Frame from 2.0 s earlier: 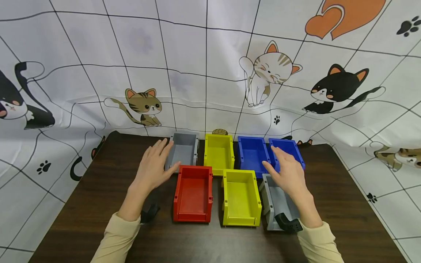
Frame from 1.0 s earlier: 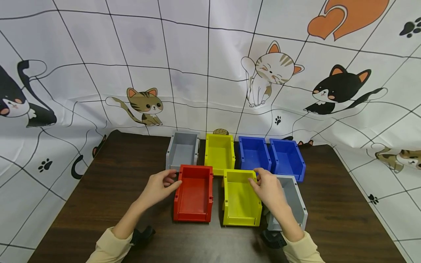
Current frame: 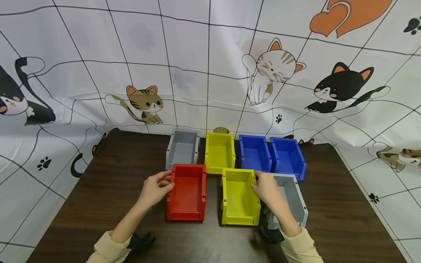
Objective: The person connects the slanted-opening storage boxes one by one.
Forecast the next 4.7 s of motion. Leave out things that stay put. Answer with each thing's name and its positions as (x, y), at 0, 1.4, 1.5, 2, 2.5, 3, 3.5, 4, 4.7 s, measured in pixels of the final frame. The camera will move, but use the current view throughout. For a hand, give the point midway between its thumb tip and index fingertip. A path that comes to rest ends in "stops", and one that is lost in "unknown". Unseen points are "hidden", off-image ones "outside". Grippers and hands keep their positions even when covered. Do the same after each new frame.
red storage bin: (187, 192) (170, 192) stops
yellow storage bin: (240, 197) (215, 187) (214, 187) (209, 186) (210, 186) (210, 186) (209, 187) stops
left hand: (171, 177) (154, 177) stops
right hand: (250, 177) (226, 169) (225, 168) (221, 167) (222, 167) (222, 167) (221, 168) (219, 167) (188, 174)

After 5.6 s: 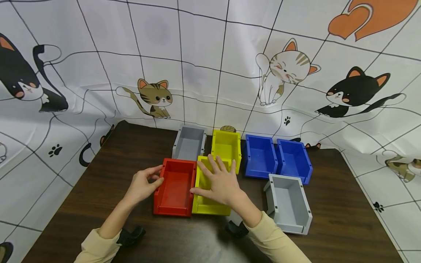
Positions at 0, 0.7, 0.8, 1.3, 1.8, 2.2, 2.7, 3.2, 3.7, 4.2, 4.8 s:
right hand: (192, 174) (190, 179) (189, 179) (196, 170) (216, 162) (233, 161) (258, 163) (285, 171) (299, 181) (300, 188) (299, 189)

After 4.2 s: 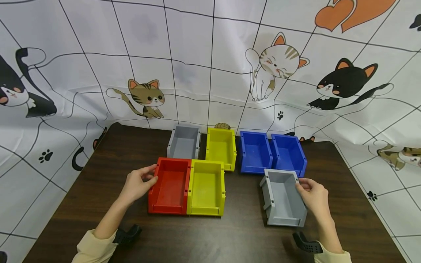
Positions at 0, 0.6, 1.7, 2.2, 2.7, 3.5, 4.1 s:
gray storage bin: (284, 197) (282, 196) (255, 185) (249, 182) (248, 182) stops
right hand: (295, 182) (294, 183) (266, 170) (260, 167) stops

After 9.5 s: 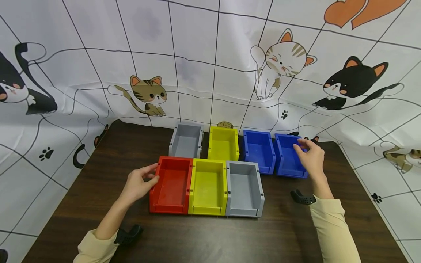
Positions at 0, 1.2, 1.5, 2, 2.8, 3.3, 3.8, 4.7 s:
blue storage bin: (291, 155) (291, 156) (293, 158) (299, 161) (302, 171) (291, 182) (286, 185) (283, 187)
right hand: (294, 143) (301, 148) (302, 150) (310, 153) (314, 161) (302, 170) (298, 172) (294, 174)

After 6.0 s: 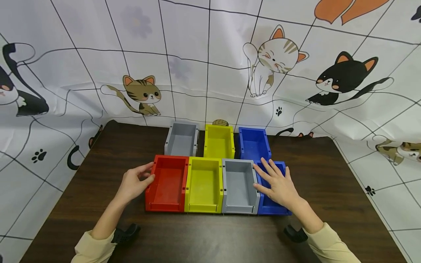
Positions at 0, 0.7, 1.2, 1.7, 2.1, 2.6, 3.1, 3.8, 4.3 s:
red storage bin: (167, 183) (166, 184) (159, 183) (151, 182) (149, 183) stops
yellow storage bin: (204, 185) (204, 185) (196, 184) (188, 184) (186, 184) stops
gray storage bin: (240, 186) (240, 186) (233, 186) (225, 186) (222, 186) stops
blue storage bin: (274, 188) (273, 188) (267, 187) (260, 188) (258, 188) stops
blue storage bin: (255, 146) (255, 146) (255, 146) (255, 146) (255, 146) (256, 147) (267, 148) (294, 153) (303, 170)
left hand: (152, 168) (150, 168) (144, 168) (136, 168) (134, 168) stops
right hand: (251, 175) (267, 154) (270, 141) (264, 139) (263, 140) (265, 140) (278, 140) (307, 145) (316, 159)

